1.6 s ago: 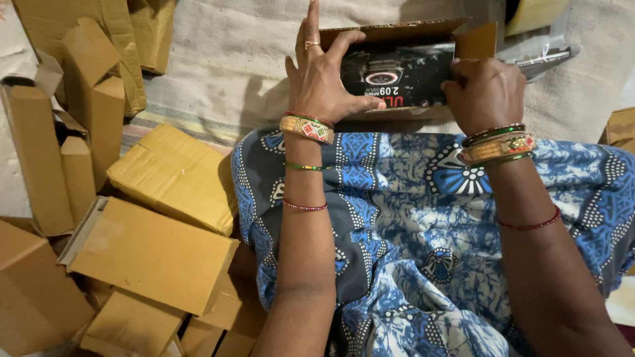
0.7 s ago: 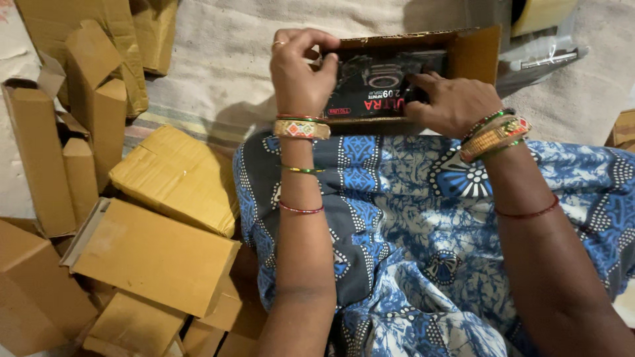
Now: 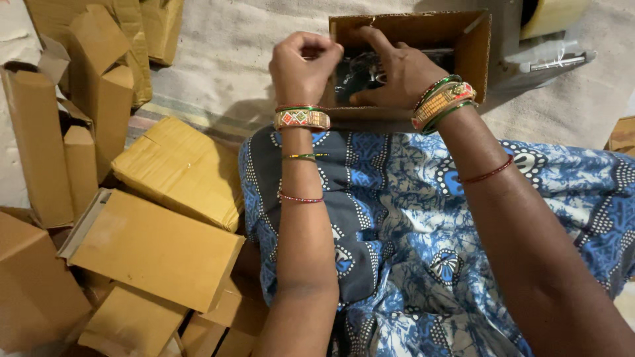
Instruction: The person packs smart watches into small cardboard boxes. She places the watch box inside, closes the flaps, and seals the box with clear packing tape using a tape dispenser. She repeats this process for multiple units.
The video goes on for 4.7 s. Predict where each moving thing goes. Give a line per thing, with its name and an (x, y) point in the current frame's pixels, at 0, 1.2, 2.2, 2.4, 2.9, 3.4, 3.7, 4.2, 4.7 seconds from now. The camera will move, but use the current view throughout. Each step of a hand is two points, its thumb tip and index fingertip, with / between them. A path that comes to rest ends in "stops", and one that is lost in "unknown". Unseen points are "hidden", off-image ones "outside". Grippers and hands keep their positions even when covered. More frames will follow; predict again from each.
brown cardboard box with top flaps: (409, 67) (403, 72) (401, 44) (402, 40) (399, 34) (396, 40) (400, 37) (404, 37) (411, 42)
black smart watch box: (382, 77) (401, 74) hidden hidden hidden hidden hidden hidden hidden
strip of clear tape: hidden hidden hidden hidden hidden hidden (557, 54) (578, 76) (569, 99)
left hand: (339, 41)/(329, 42) (389, 103)/(363, 27) (354, 66)/(343, 55) (357, 49)/(348, 45) (424, 81)/(398, 19) (400, 88)/(398, 24) (395, 77)/(402, 19) (398, 83)/(405, 17) (411, 126)/(408, 21)
right hand: (358, 102)/(365, 30) (444, 98)/(443, 80) (458, 61)/(491, 14) (457, 50)/(481, 4) (454, 58)/(463, 18) (581, 59)/(609, 53) (566, 39)/(562, 54) (602, 71)/(596, 83) (576, 95)/(580, 98)

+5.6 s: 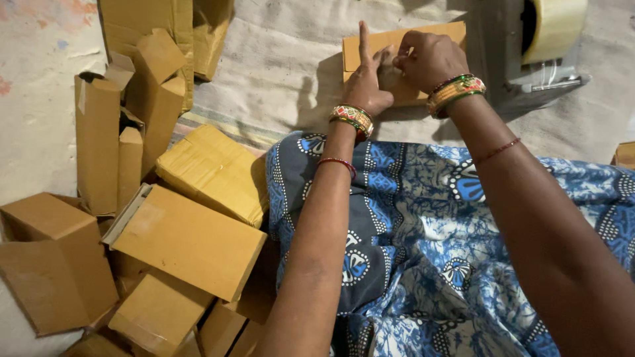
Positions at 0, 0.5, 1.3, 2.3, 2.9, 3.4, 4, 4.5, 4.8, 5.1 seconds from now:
brown cardboard box with top flaps: (404, 64) (397, 69) (403, 64) (406, 67) (397, 83) (401, 84) stops
strip of clear tape: (391, 61) (391, 67) hidden (409, 64) (404, 81) (411, 77) (399, 85) (401, 86) stops
left hand: (382, 95)/(359, 21) (378, 88)/(363, 19) (365, 67)/(343, 38) (343, 66)/(341, 66) (353, 61)/(344, 68) (351, 65)/(346, 69) (357, 66)/(348, 72) stops
right hand: (397, 58)/(405, 51) (394, 62)/(440, 12) (367, 65)/(379, 24) (458, 54)/(464, 63) (450, 78)/(462, 56) (347, 94)/(360, 53) (422, 76)/(450, 41) (407, 83)/(443, 51) (440, 57)/(450, 42) (450, 61)/(461, 68)

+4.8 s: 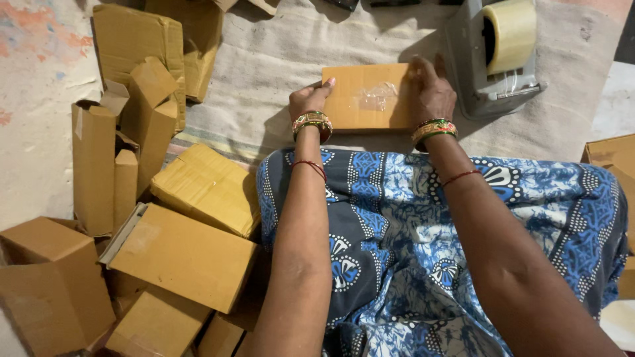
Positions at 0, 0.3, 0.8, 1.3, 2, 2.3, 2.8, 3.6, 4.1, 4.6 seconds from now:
brown cardboard box with top flaps: (376, 97) (377, 98) (373, 96) (374, 65) (377, 94) stops
left hand: (334, 81)/(327, 88) (338, 82)/(328, 91) (332, 70)/(323, 91) (281, 59)/(307, 51) (337, 81)/(331, 87) (339, 81)/(331, 88) (338, 82)/(326, 89) (364, 92)/(334, 89) (330, 84)/(325, 90) (328, 82)/(323, 98)
right hand: (409, 68)/(417, 54) (419, 72)/(431, 77) (407, 78)/(419, 95) (403, 85)/(430, 33) (340, 130)/(354, 90) (334, 119)/(347, 80) (372, 106)/(395, 71) (390, 90)/(427, 58) (423, 85)/(434, 92) (419, 98)/(430, 116)

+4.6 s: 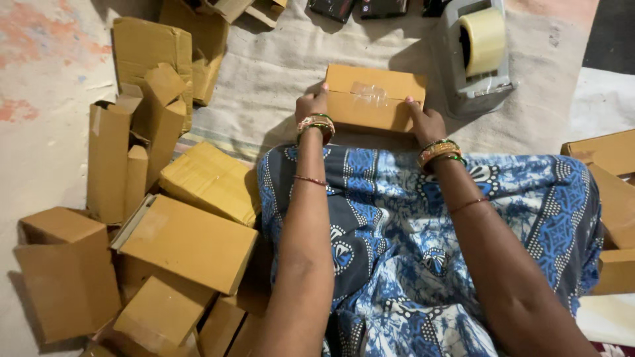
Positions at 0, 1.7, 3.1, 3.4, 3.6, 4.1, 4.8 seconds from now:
black smart watch box: (384, 8) (384, 8) hidden (374, 41) (376, 66) (383, 85) (387, 77)
left hand: (326, 86)/(321, 102) (254, 68)/(259, 74) (359, 88)/(360, 90) (332, 65)/(331, 65) (345, 60)/(352, 64) (353, 65)/(375, 64) (372, 66)/(375, 56)
right hand: (408, 100)/(419, 118) (579, 144)/(588, 133) (370, 18)/(379, 5) (380, 33)/(380, 27) (395, 83)/(395, 75) (379, 122)/(407, 74) (392, 103)/(396, 70)

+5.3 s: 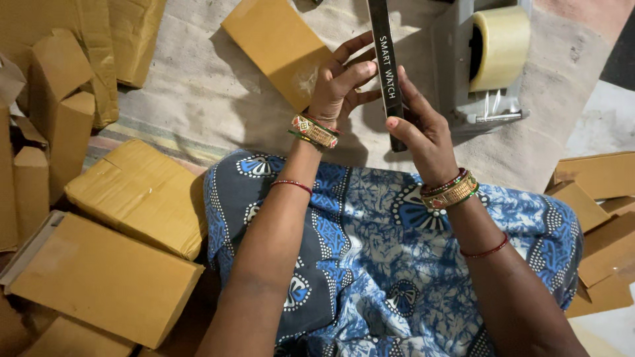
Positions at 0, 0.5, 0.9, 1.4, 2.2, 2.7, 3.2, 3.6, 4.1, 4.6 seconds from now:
black smart watch box: (387, 69) (385, 71) (415, 61) (387, 93) (380, 84) (381, 73) (354, 79) (362, 82) (348, 81) (355, 67)
white tray with watch and orange strap: hidden hidden (372, 66) (276, 41) (307, 65) (320, 71) (335, 88) (338, 87) hidden hidden
left hand: (369, 66)/(374, 35) (366, 71)/(372, 28) (332, 47)/(354, 35) (220, 29)/(240, 13) (249, 20)/(296, 4) (277, 27)/(312, 10) (315, 37)/(359, 35) (322, 40)/(360, 36) (315, 43)/(364, 50) (315, 34)/(338, 23)
right hand: (389, 124)/(403, 70) (382, 130)/(402, 76) (417, 121)/(417, 75) (431, 118)/(384, 99) (423, 121)/(381, 98) (388, 120)/(382, 90) (345, 139)/(364, 87) (355, 137)/(377, 80) (337, 154)/(360, 86) (395, 114)/(422, 84)

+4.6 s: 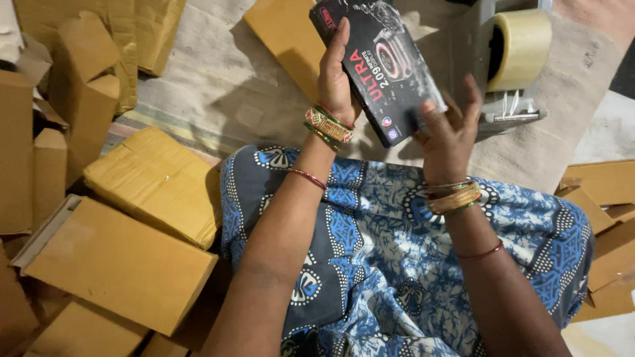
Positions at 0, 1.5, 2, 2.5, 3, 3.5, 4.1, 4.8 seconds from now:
slim brown cardboard box with end flap: (288, 45) (499, 100) (474, 103) (476, 97) (491, 100) (496, 89) (475, 90) (473, 90)
black smart watch box: (380, 65) outside (592, 25) (597, 64) (519, 37) (464, 57) (451, 62) hidden
left hand: (341, 32)/(362, 22) (443, 13)/(423, 15) (415, 15)/outside (417, 42)/(433, 7) (430, 34)/(439, 6) (418, 31)/(436, 3) (421, 32)/(431, 2) (412, 56)/(433, 14)
right hand: (419, 113)/(445, 85) outside outside outside (546, 18)/(569, 10) (526, 52)/(558, 4) (497, 66)/(500, 34) (480, 71)/(493, 47)

